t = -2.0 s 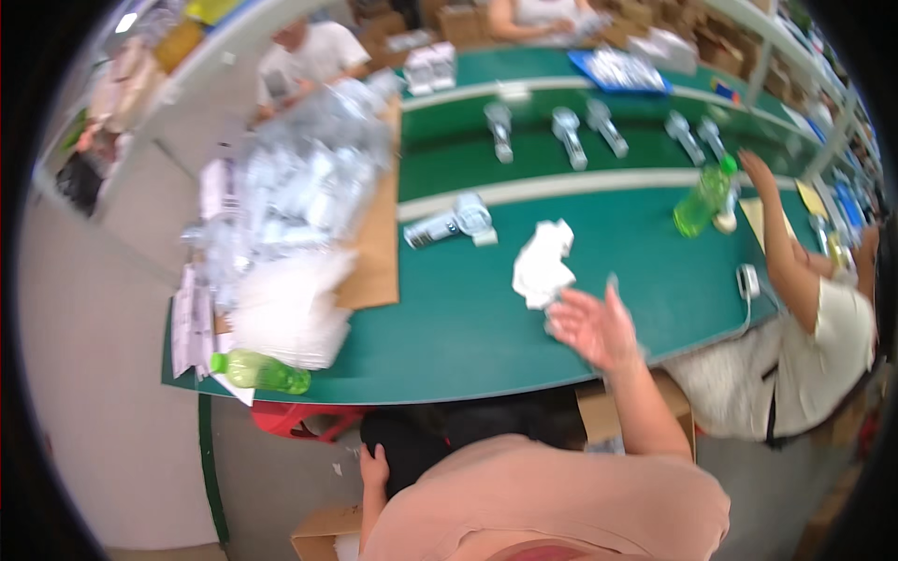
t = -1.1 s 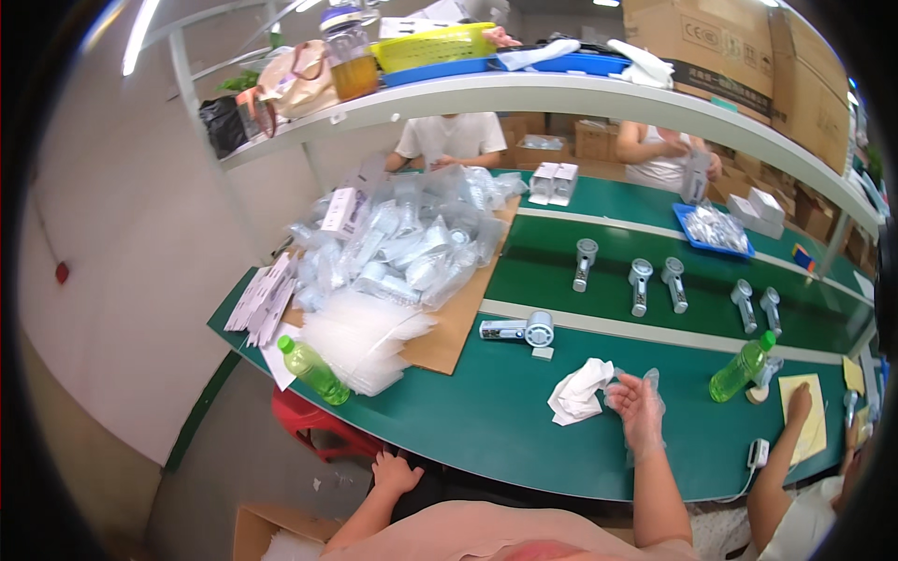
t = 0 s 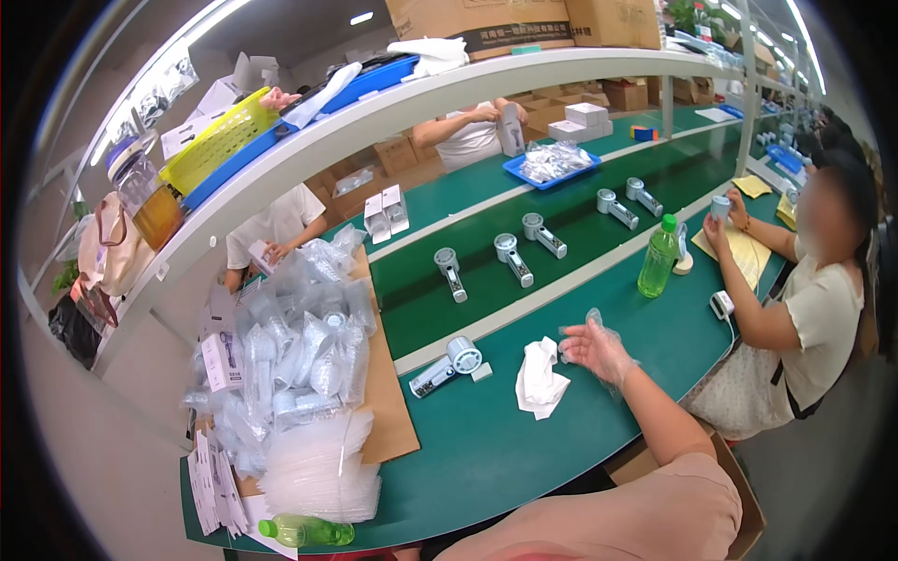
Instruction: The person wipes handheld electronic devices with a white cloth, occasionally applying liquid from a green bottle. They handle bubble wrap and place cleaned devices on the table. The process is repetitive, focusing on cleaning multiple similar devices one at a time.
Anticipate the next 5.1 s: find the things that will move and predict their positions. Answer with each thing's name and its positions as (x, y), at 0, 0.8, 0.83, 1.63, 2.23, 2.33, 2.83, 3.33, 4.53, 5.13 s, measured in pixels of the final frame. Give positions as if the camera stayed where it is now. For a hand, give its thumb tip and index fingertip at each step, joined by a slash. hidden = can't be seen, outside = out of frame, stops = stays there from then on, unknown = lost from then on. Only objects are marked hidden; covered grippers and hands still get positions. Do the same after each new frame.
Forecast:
white wiping cloth: (539, 387) (539, 387) (539, 387) (539, 387) (539, 387) (539, 387) (531, 395) (490, 412) (480, 422) (443, 441)
white wiping cloth: (542, 356) (542, 356) (542, 356) (542, 356) (542, 356) (542, 356) (537, 362) (511, 392) (563, 369) (556, 379)
left hand: (414, 510)/(395, 506) (403, 528)/(385, 527) (403, 528)/(385, 527) (423, 558)/(390, 555) (480, 529)/(479, 525) (502, 486)/(500, 483) (514, 396)/(513, 398) (463, 408)/(468, 410) (442, 438)/(455, 430) (393, 460)/(406, 440)
right hand: (592, 317)/(565, 333) (608, 309)/(565, 327) (608, 308)/(565, 327) (602, 308)/(570, 320) (574, 360)/(569, 337) (564, 366)/(558, 342) (537, 376)/(530, 352) (531, 393)/(523, 354) (533, 415)/(513, 386) (594, 357)/(597, 325)

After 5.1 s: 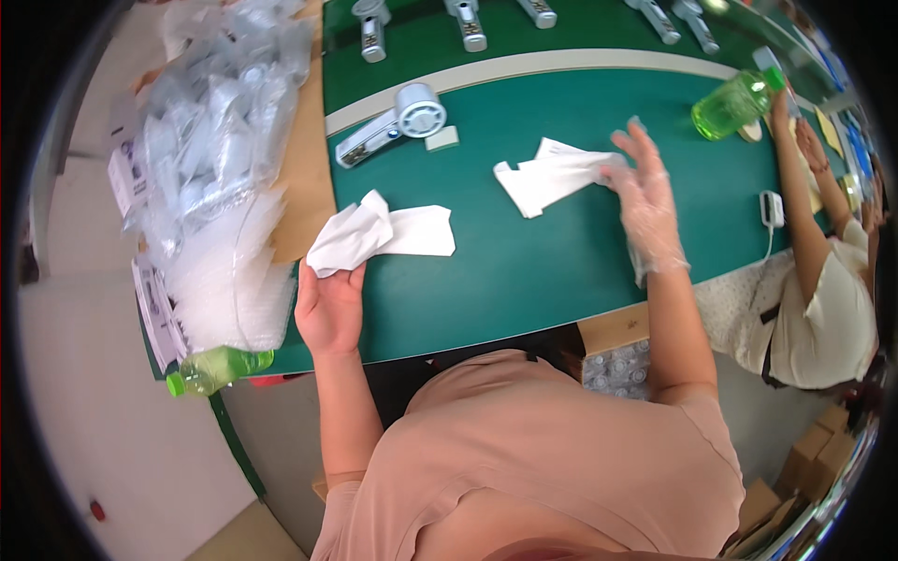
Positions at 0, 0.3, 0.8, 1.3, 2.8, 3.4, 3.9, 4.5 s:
white wiping cloth: (372, 233) (437, 233) (419, 241) (417, 213) (460, 250) stops
left hand: (304, 261)/(325, 229) (374, 243)/(388, 238) (365, 231)/(375, 226) (422, 274)/(419, 262) (160, 350)/(158, 336) (44, 220)/(43, 209) unknown
right hand: (614, 168)/(630, 127) (526, 217)/(497, 173) (499, 238)/(473, 201) (520, 209)/(495, 195) (655, 98)/(649, 86) (490, 5)/(497, 9) (398, 111)/(401, 126) (230, 167)/(252, 144)

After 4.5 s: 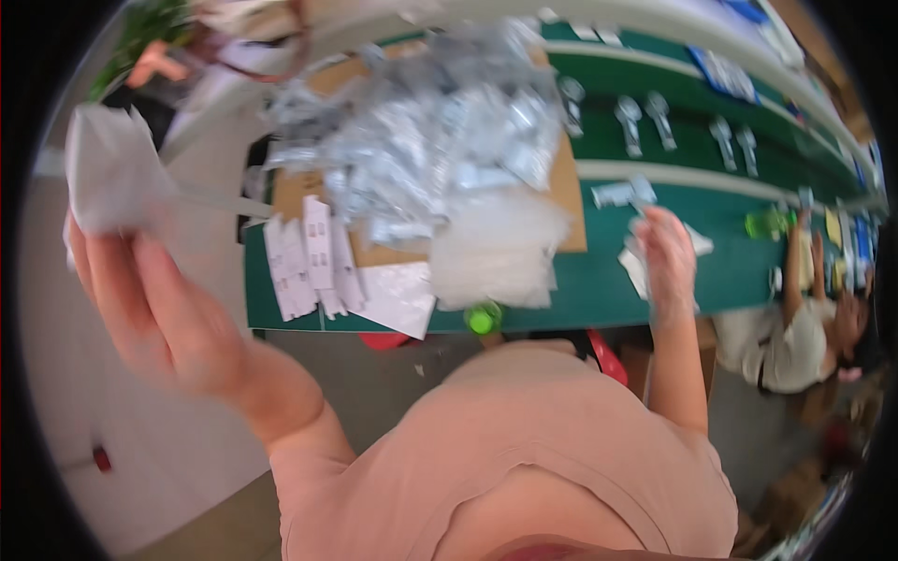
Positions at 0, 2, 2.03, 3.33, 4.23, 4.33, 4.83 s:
crumpled white tissue: (118, 171) (581, 232) (582, 232) (600, 246) (597, 274) (601, 275) (592, 277)
green plastic bottle: (483, 318) (560, 295) (561, 295) (502, 297) (374, 287) stops
left hand: (165, 202)/(123, 144) (590, 269)/(572, 271) (590, 268)/(572, 270) (492, 305)/(481, 264) (376, 293)/(341, 282) (375, 293)/(339, 282) (381, 301)/(333, 283)
right hand: (658, 224)/(647, 210) (589, 261)/(583, 240) (590, 262)/(583, 240) (600, 251)/(604, 246) (602, 281)/(604, 284) (604, 277)/(610, 278) (597, 289)/(613, 255)

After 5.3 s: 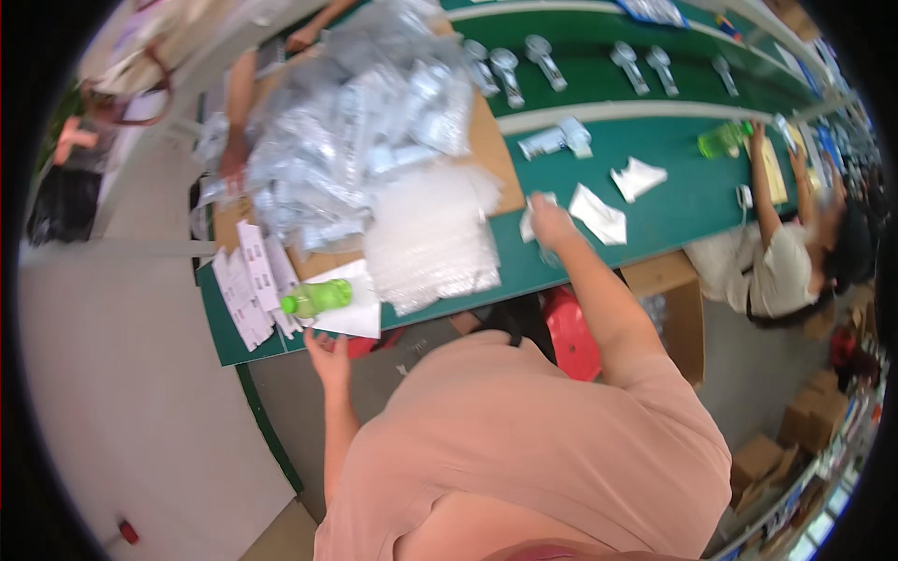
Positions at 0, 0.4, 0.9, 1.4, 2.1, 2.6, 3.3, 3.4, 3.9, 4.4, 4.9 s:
crumpled white tissue: (533, 216) (543, 224) hidden hidden hidden hidden hidden hidden hidden (121, 100) hidden
stack of flat white cartons: (239, 300) (239, 300) (239, 300) (239, 300) (243, 292) (211, 212) hidden hidden hidden hidden hidden
stack of flat white cartons: (269, 272) (269, 272) (269, 272) (269, 272) (269, 272) (269, 272) (269, 272) (276, 260) (266, 277) (232, 152) (232, 157)
left hand: (343, 336)/(310, 326) (363, 348)/(345, 338) (387, 376)/(376, 375) (282, 338)/(272, 340) (258, 310)/(259, 303) (224, 217)/(229, 207) (275, 273)/(262, 270) (299, 279)/(279, 279) (274, 292)/(266, 283) (227, 152)/(232, 151) (239, 281)/(236, 281)
right hand: (538, 212)/(537, 203) (548, 212)/(552, 214) (93, 195)/(81, 184) (154, 86)/(141, 86) (167, 65)/(147, 68) (161, 88)/(134, 87) (150, 108)/(131, 107) (148, 112)/(126, 113) (154, 98)/(139, 84) (154, 140)/(128, 122) (154, 144)/(125, 129)

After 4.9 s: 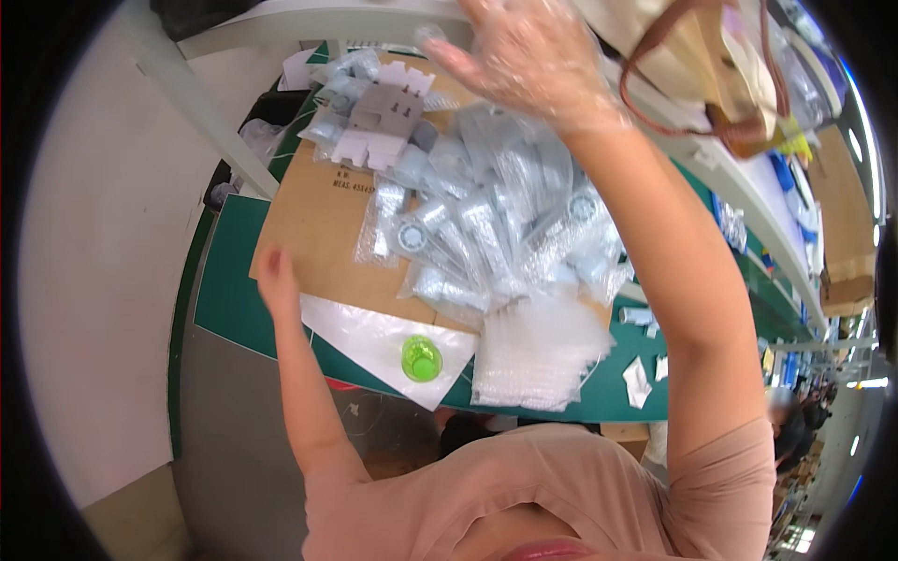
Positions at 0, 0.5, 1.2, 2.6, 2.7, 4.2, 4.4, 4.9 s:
pile of bubble-wrapped fans: (491, 210) (491, 210) (509, 201) (467, 137) stops
bunch of light blue handheld fans: hidden (645, 248) (645, 248) (641, 235) (640, 234) (675, 359) (684, 333) (677, 338)
pair of light blue handheld fans: hidden (700, 273) (700, 273) (700, 273) (700, 273) (689, 289) (704, 333) (706, 345)
left hand: (287, 251)/(278, 246) (440, 442)/(430, 435) (480, 264)/(412, 237) (616, 262)/(609, 239) (616, 260)/(609, 238) (657, 374)/(650, 361) (669, 351)/(660, 333) (655, 371)/(658, 349)
right hand: (458, 49)/outside (533, 288)/(535, 258) (563, 281)/(589, 221) (693, 291)/(670, 273) (693, 292)/(671, 273) (684, 312)/(687, 308) (695, 350)/(700, 350) (700, 320)/(710, 305)

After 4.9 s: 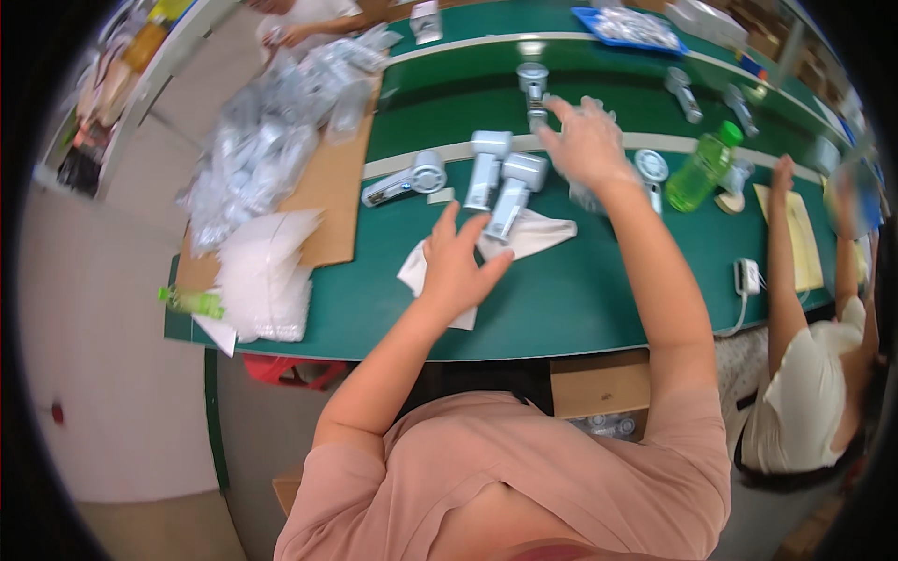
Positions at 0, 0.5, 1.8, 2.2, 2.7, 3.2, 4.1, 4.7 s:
white wiping cloth: (421, 273) (421, 273) (421, 273) (421, 273) (421, 273) (421, 273) (443, 292) (566, 268)
green plastic bottle: (194, 302) (194, 302) (195, 298) (197, 324) (222, 314) stops
stack of bubble wrap bags: (267, 276) (267, 276) (255, 272) (253, 247) (256, 261) stops
single bubble wrap bag: hidden hidden hidden hidden (282, 218) (276, 222) (364, 228) (364, 228)
light blue handheld fan: (535, 94) (516, 81) (380, 238) stops
left hand: (502, 257)/(481, 217) (294, 339)/(271, 325) (204, 294)/(184, 302) (216, 319)/(197, 311) (249, 332)/(227, 334) (301, 298)/(284, 274) (369, 293)/(368, 277) (444, 296)/(449, 282)
right hand: (541, 131)/(557, 103) (538, 96)/(544, 96) (298, 335)/(280, 325) (281, 302)/(262, 293) (301, 237)/(295, 219) (300, 211)/(306, 202) (456, 291)/(465, 277) (613, 267)/(628, 240)

